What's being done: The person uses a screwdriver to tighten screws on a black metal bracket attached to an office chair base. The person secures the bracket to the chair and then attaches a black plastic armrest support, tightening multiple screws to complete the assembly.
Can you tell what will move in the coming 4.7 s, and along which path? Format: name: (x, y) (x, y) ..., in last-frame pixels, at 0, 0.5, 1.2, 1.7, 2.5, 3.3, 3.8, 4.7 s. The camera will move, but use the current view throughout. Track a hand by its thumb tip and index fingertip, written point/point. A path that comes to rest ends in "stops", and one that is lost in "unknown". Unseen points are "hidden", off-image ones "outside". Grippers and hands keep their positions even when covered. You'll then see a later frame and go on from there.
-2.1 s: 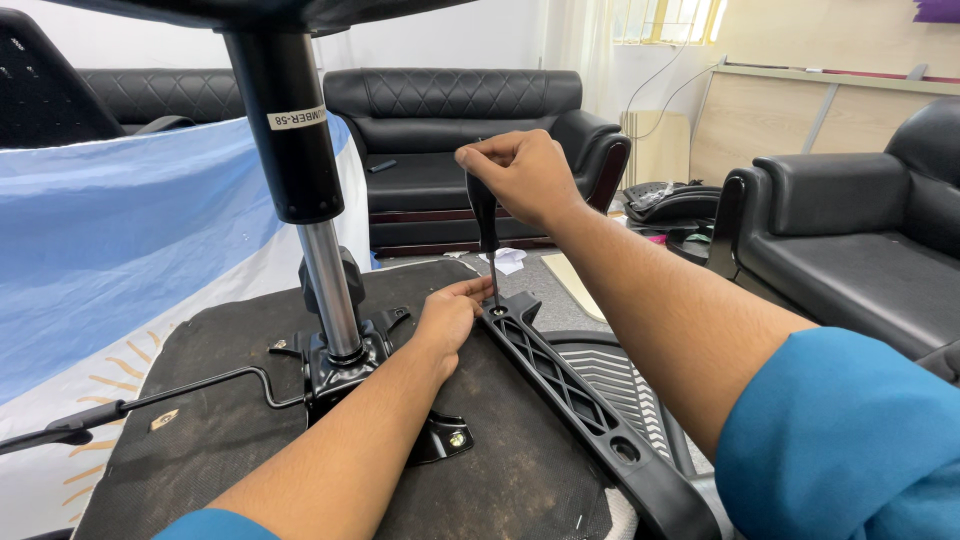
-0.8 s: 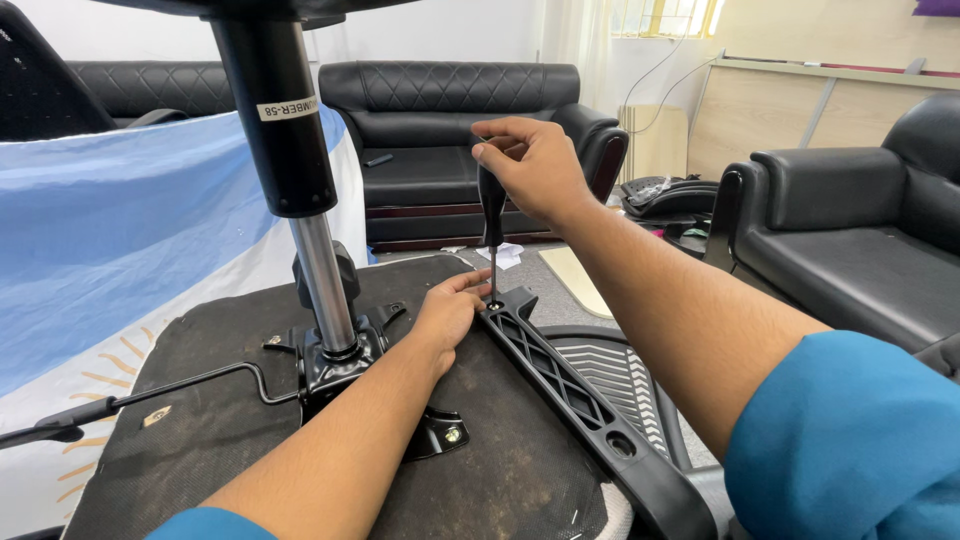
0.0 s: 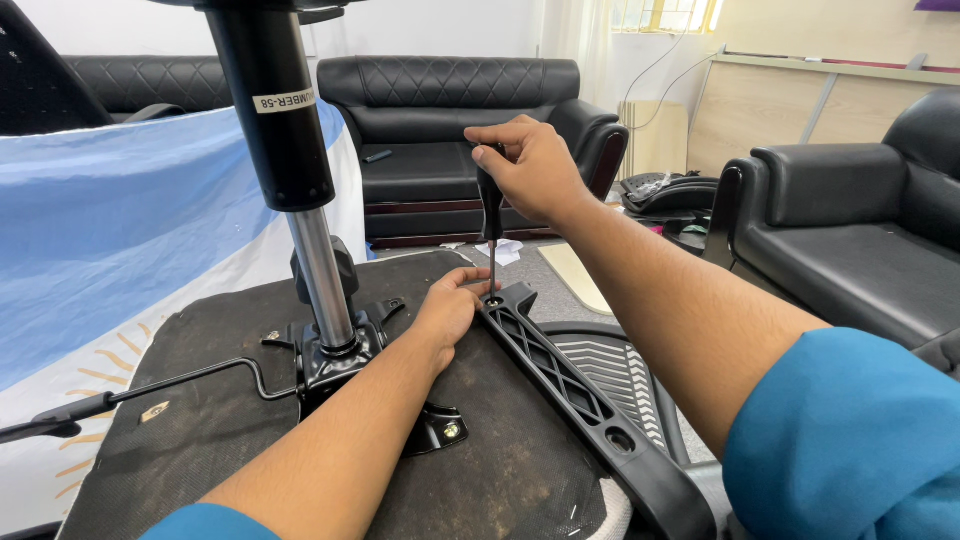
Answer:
right hand: (477, 152)/(470, 136) (457, 153)/(456, 142) (465, 153)/(467, 136) (481, 149)/(472, 132) (479, 140)/(469, 131) (469, 138)/(460, 133) (472, 146)/(468, 138) (471, 149)/(467, 141)

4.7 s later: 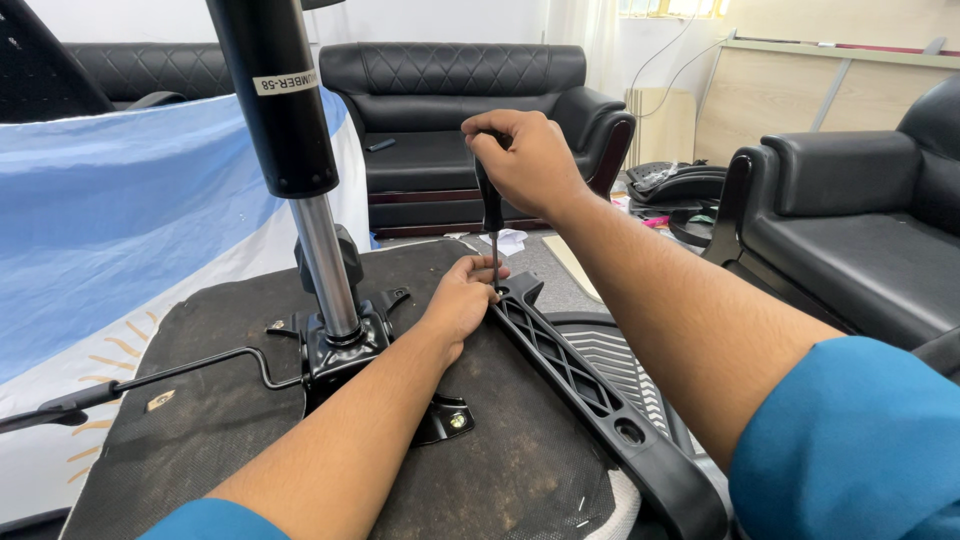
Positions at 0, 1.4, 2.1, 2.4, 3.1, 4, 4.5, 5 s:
right hand: (473, 139)/(469, 131) (483, 136)/(477, 109) (486, 141)/(479, 123) (462, 149)/(470, 127) (468, 153)/(464, 129) (482, 136)/(466, 116) (475, 137)/(465, 114) (464, 145)/(464, 137)

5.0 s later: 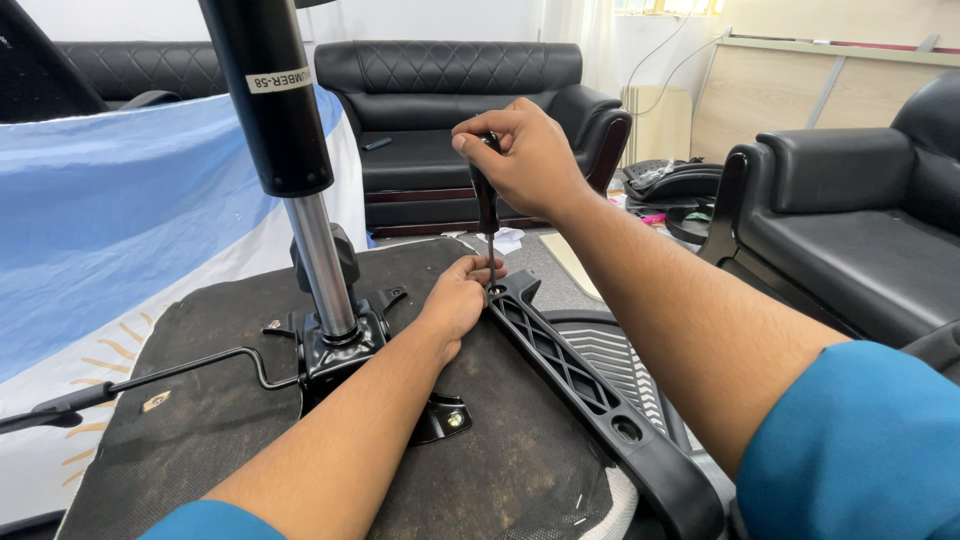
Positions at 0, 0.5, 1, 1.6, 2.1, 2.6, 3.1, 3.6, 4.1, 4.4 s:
left hand: (482, 303)/(501, 263) (484, 300)/(495, 262) (486, 300)/(502, 260) (486, 300)/(504, 256) (485, 298)/(495, 260) (481, 292)/(502, 259) (480, 296)/(502, 254) (479, 292)/(491, 244) stops
right hand: (461, 143)/(462, 136) (493, 134)/(471, 134) (473, 139)/(474, 107) (478, 131)/(473, 109) (468, 152)/(465, 112) (462, 161)/(461, 130) (459, 152)/(458, 126) (464, 146)/(461, 130) (469, 147)/(455, 126) (459, 143)/(451, 114)

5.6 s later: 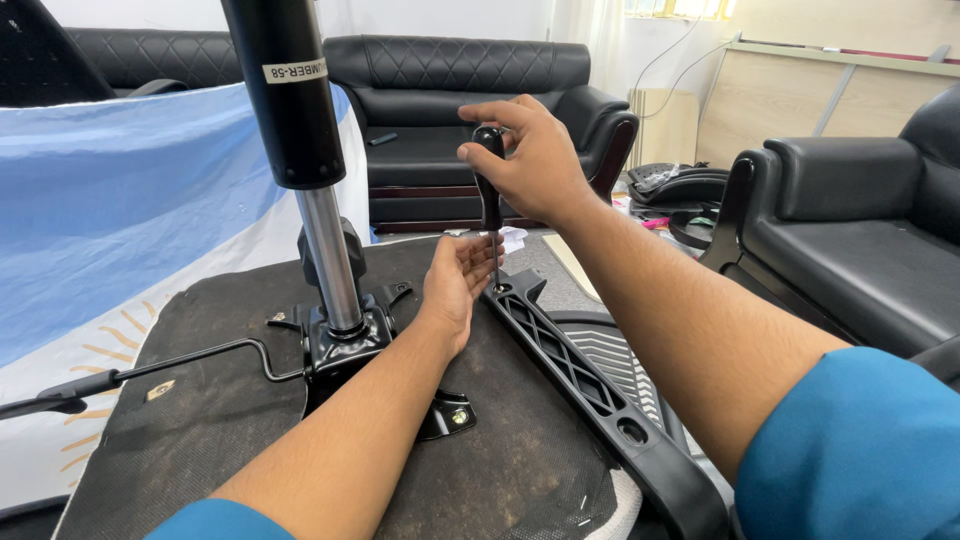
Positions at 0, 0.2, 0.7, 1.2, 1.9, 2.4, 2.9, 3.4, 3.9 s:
left hand: (462, 238)/(500, 238) (450, 228)/(498, 236) (444, 221)/(500, 230) (448, 219)/(500, 235) (451, 221)/(496, 231) (450, 219)/(496, 233) (449, 220)/(493, 234) (457, 247)/(479, 254) (467, 271)/(486, 264)
right hand: (466, 154)/(463, 115) (483, 150)/(470, 106) (461, 159)/(468, 131) (485, 143)/(472, 115) (481, 142)/(467, 126) (465, 147)/(460, 113) (465, 158)/(463, 126) (471, 174)/(468, 115) (479, 162)/(478, 102)

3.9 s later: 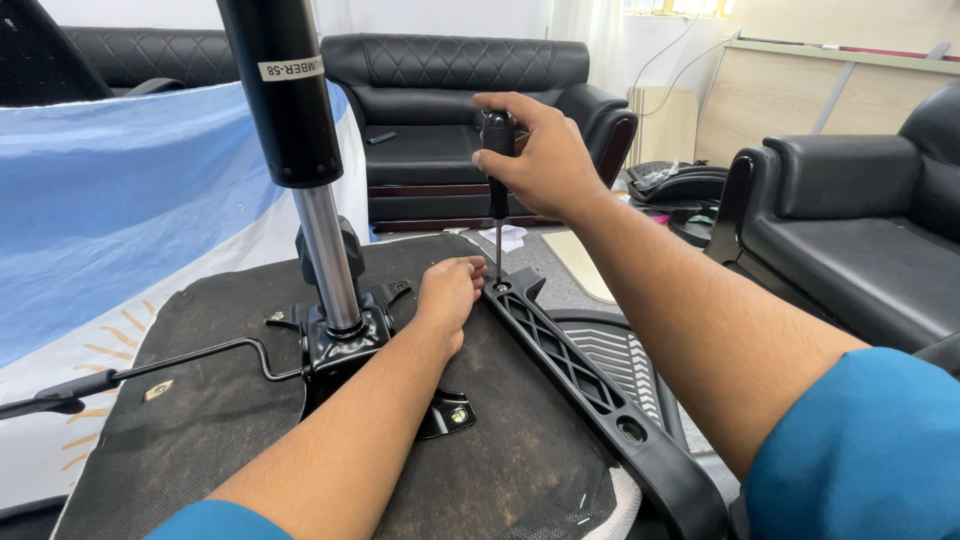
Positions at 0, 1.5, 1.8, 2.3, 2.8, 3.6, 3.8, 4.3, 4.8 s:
black-handled screwdriver: (498, 186) (511, 195) (514, 193) (519, 173) (538, 164) (512, 199) (506, 236) (369, 280) (78, 321)
small silver screw: (501, 287) (501, 287) (501, 287) (497, 276) (488, 270) (436, 258) (382, 253) (234, 294) outside
left hand: (467, 270)/(486, 263) (475, 280)/(495, 265) (476, 278)/(496, 266) (477, 281)/(491, 267) (488, 280)/(491, 266) (441, 254)/(467, 256) (392, 252)/(412, 247) (266, 307)/(254, 289) outside/(2, 381)
right hand: (480, 160)/(478, 100) (491, 169)/(501, 118) (497, 166)/(507, 116) (502, 139)/(519, 84) (538, 119)/(561, 85) (557, 209)/(538, 218) (542, 201)/(536, 231) (424, 138)/(414, 170) (122, 201)/(149, 197)

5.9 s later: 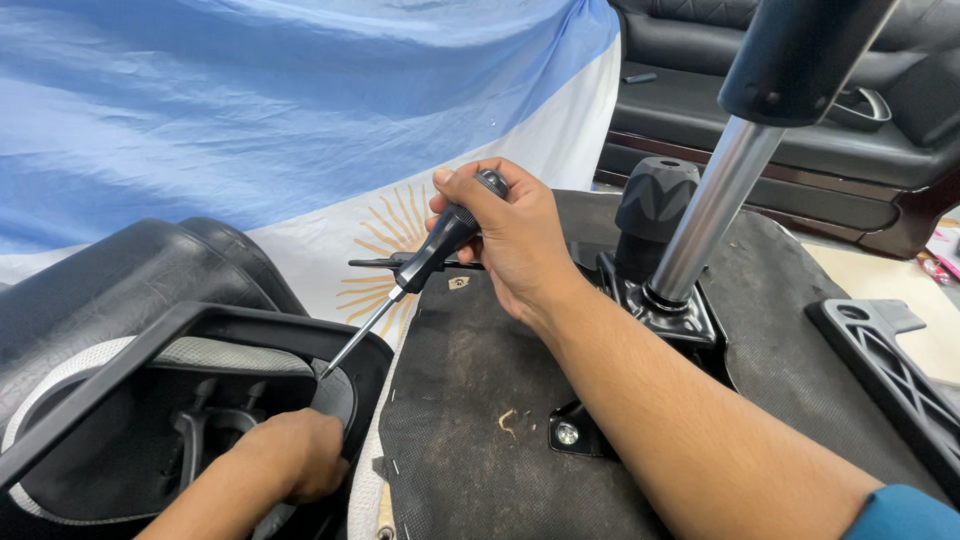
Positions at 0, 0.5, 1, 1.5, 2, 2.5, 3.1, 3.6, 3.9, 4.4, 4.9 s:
black-handled screwdriver: (426, 261) (463, 249) (558, 196) (748, 226) (884, 167) (681, 209) (644, 196) (631, 211) (626, 230) stops
office chair with metal bracket and gas lift: (667, 322) (667, 322) (667, 322) (667, 322) (667, 322) (662, 322) (672, 329) (667, 334) (670, 343) (666, 339) (663, 340)
left hand: (340, 463)/(324, 459) (311, 497)/(299, 495) (405, 335)/(376, 336) (576, 347)/(578, 283) (656, 347)/(627, 264) (642, 338)/(637, 272) (662, 332)/(654, 275) (661, 336)/(637, 273) (662, 335)/(657, 295) (659, 333)/(645, 285) (602, 294)/(622, 271)
right hand: (444, 174)/(452, 188) (459, 186)/(462, 169) (549, 153)/(536, 98) (652, 191)/(573, 172) outside/(902, 80) (728, 57)/(637, 82) (709, 31)/(643, 105) (693, 66)/(619, 84) (675, 101)/(613, 122) (689, 114)/(616, 119) (686, 119)/(610, 123)

